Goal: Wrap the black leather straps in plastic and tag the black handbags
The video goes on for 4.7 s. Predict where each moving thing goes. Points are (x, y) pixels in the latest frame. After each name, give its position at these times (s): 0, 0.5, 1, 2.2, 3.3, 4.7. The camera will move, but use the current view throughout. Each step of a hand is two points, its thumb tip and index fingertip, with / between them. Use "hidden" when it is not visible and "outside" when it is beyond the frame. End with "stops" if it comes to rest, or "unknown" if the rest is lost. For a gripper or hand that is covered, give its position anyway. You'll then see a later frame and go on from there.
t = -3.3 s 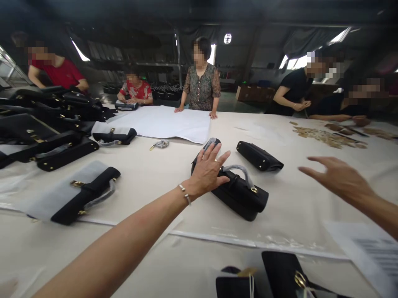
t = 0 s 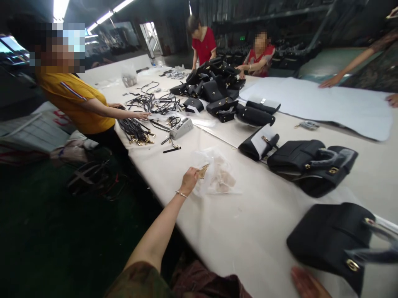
black handbag with wrapped handle: (330, 244) (330, 244) (330, 244) (330, 244) (374, 264) (352, 262)
brown hang tag with string: (203, 171) (203, 172) (215, 203) outside hidden hidden
left hand: (196, 173)/(199, 172) (201, 175)/(202, 174) (220, 200)/(222, 188) outside (380, 272)/(372, 273) (338, 270)/(331, 267)

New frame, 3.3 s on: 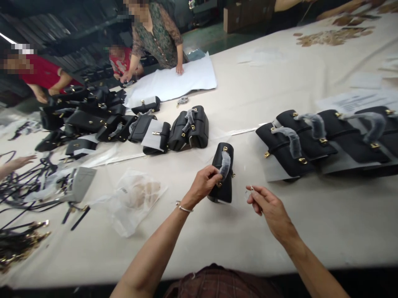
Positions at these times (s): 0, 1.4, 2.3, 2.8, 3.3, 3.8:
black handbag with wrapped handle: (222, 172) (205, 188) stops
brown hang tag with string: hidden hidden (227, 226) (209, 214) (210, 207) (208, 210)
left hand: (221, 176)/(220, 180) (205, 199)/(204, 199) (202, 200)/(205, 200) (201, 209)/(200, 210) (203, 204)/(202, 207) (202, 204)/(204, 196)
right hand: (251, 191)/(247, 188) (221, 206)/(221, 199) (221, 210)/(224, 203) (216, 213)/(219, 209) (213, 209)/(225, 209) (209, 212)/(220, 213)

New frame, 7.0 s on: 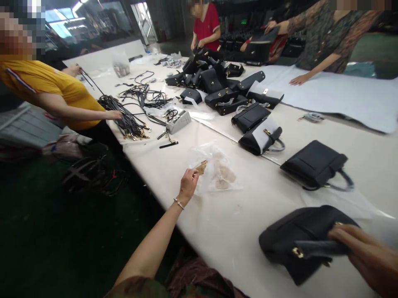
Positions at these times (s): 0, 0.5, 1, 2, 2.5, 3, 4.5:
black handbag with wrapped handle: hidden hidden (299, 239) (299, 239) (299, 239) (305, 239) (318, 238)
brown hang tag with string: (201, 167) (204, 166) (210, 195) (253, 225) outside hidden (304, 255)
left hand: (197, 175)/(199, 174) (200, 168)/(200, 169) (211, 189)/(205, 187) (260, 223)/(253, 220) (279, 290)/(270, 283) (324, 243)/(338, 253) (291, 267)/(301, 265)

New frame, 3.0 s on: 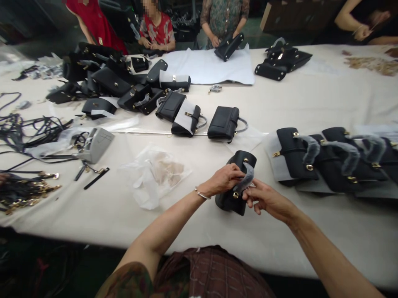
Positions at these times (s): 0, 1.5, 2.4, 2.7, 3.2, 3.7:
black handbag with wrapped handle: (236, 182) (235, 179) (229, 176) (224, 172) (256, 169) (265, 155)
brown hang tag with string: hidden (233, 197) (223, 193) (219, 192) hidden hidden
left hand: (241, 179)/(249, 179) (229, 212)/(234, 206) (208, 201)/(211, 191) (210, 198)/(209, 179) (258, 180)/(247, 161) (242, 136)/(244, 133)
right hand: (244, 190)/(241, 185) (237, 195)/(241, 197) (237, 171)/(239, 177) (236, 167)/(238, 169) (263, 159)/(262, 160) (265, 151)/(267, 152)

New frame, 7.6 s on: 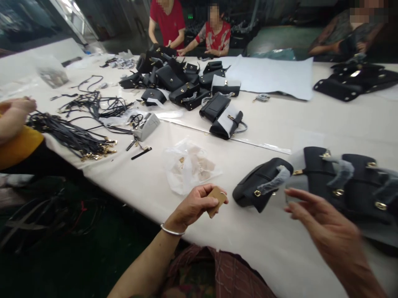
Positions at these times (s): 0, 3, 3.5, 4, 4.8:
black handbag with wrapped handle: (262, 184) (262, 184) (262, 184) (262, 184) (259, 168)
brown hang tag with string: (217, 199) hidden hidden (227, 188) (238, 162)

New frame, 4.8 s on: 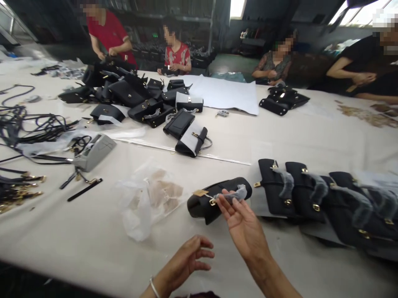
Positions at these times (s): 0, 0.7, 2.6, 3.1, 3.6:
black handbag with wrapped handle: (219, 199) (260, 172) (259, 184) stops
brown hang tag with string: hidden hidden (141, 197) (131, 207) (112, 225)
left hand: (200, 235)/(207, 238) (253, 185)/(252, 178) (135, 202)/(138, 200) (147, 185)/(143, 186) (114, 214)/(114, 216)
right hand: (235, 196)/(233, 193) (261, 176)/(265, 169) unknown

